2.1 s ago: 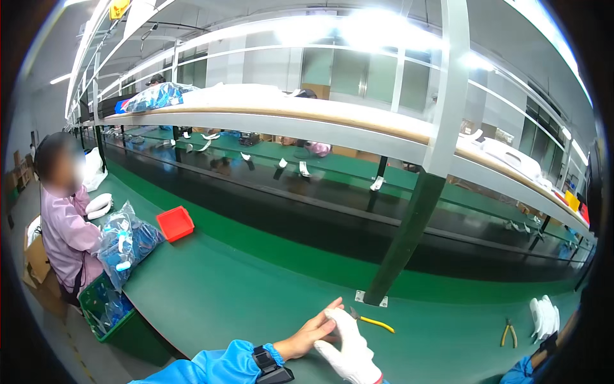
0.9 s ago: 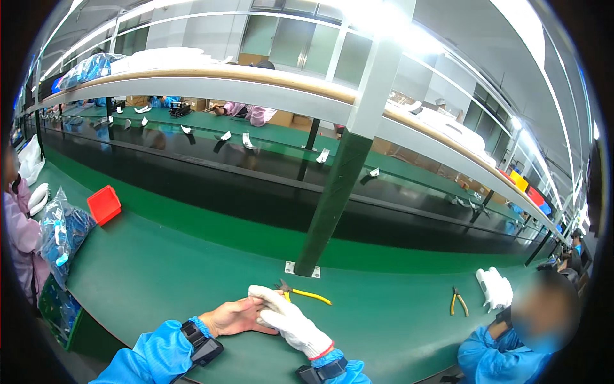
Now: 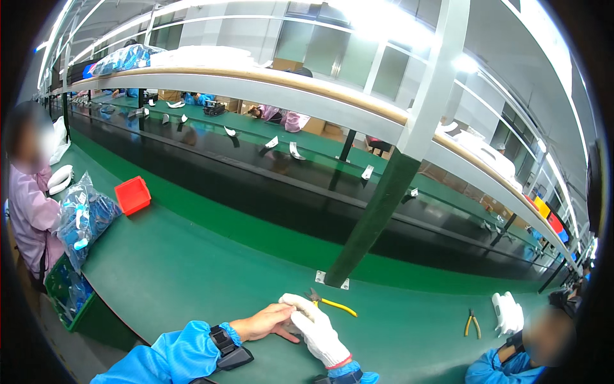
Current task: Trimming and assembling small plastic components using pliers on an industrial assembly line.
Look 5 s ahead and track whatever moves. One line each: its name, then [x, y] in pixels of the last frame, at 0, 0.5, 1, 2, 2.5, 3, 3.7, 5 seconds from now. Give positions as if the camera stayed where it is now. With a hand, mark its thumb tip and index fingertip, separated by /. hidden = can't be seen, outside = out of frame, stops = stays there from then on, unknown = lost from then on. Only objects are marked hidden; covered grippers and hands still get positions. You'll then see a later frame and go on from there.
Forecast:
left hand: [292, 308]/[306, 310] [294, 307]/[307, 309] [292, 309]/[305, 310] [284, 310]/[299, 299] stops

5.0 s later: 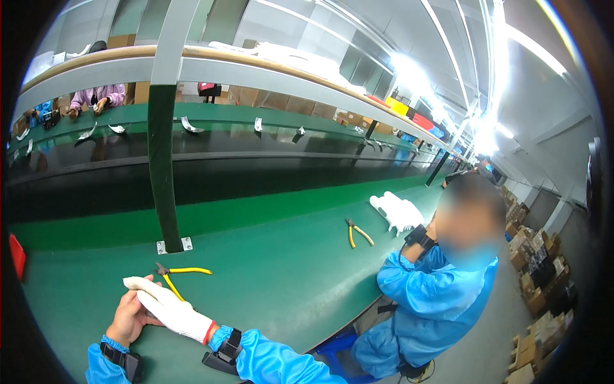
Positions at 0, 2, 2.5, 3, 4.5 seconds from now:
right hand: [141, 296]/[130, 280] [167, 287]/[167, 266] [167, 288]/[167, 266] [167, 287]/[166, 265] [169, 289]/[168, 270]

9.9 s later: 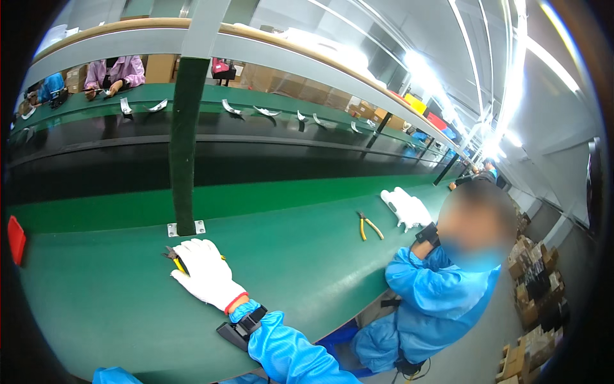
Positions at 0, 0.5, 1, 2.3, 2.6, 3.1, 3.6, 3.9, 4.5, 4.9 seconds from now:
right hand: [178, 273]/[178, 250] [181, 275]/[180, 251] [186, 282]/[189, 252] [192, 289]/[194, 258] [193, 284]/[192, 259] [194, 278]/[191, 257] [192, 280]/[189, 258] [193, 282]/[186, 259] [192, 285]/[193, 258] [199, 283]/[195, 260]

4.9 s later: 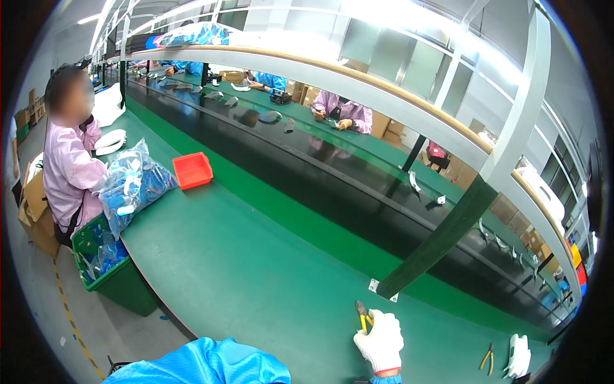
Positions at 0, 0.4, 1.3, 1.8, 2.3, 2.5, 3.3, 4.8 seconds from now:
yellow-handled cutting pliers: [365, 318] [371, 313] [378, 306] [380, 310] [383, 316] [374, 312] [374, 306] [374, 302]
right hand: [362, 333]/[373, 316] [371, 327]/[377, 312] [382, 317]/[388, 303] [363, 318]/[374, 295] [374, 312]/[371, 310] [366, 314]/[362, 310] [379, 306]/[368, 301] [376, 301]/[366, 295]

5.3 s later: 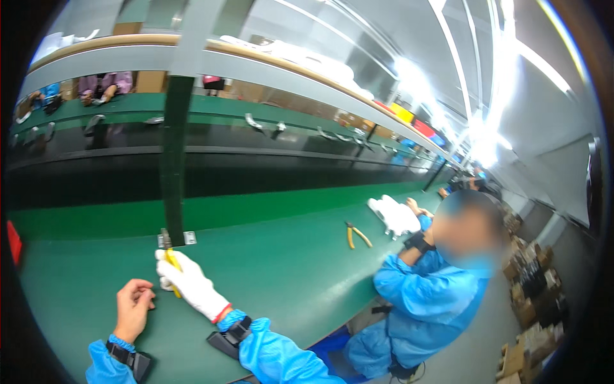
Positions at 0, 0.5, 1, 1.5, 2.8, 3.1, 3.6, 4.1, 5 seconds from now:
yellow-handled cutting pliers: [171, 255] [152, 278] [170, 273] [161, 258] [163, 272] [165, 271] [172, 261] [180, 252] [181, 255]
left hand: [148, 292]/[150, 287] [151, 297]/[152, 290] [159, 282]/[161, 282] [163, 280]/[164, 279] [165, 280]/[161, 277] [158, 278]/[159, 281] [154, 283]/[160, 284] [174, 301]/[169, 295] [183, 304]/[183, 306]
right hand: [161, 264]/[158, 256] [152, 290]/[153, 262] [166, 286]/[165, 261] [165, 282]/[165, 257] [162, 285]/[162, 261] [162, 278]/[164, 259] unknown

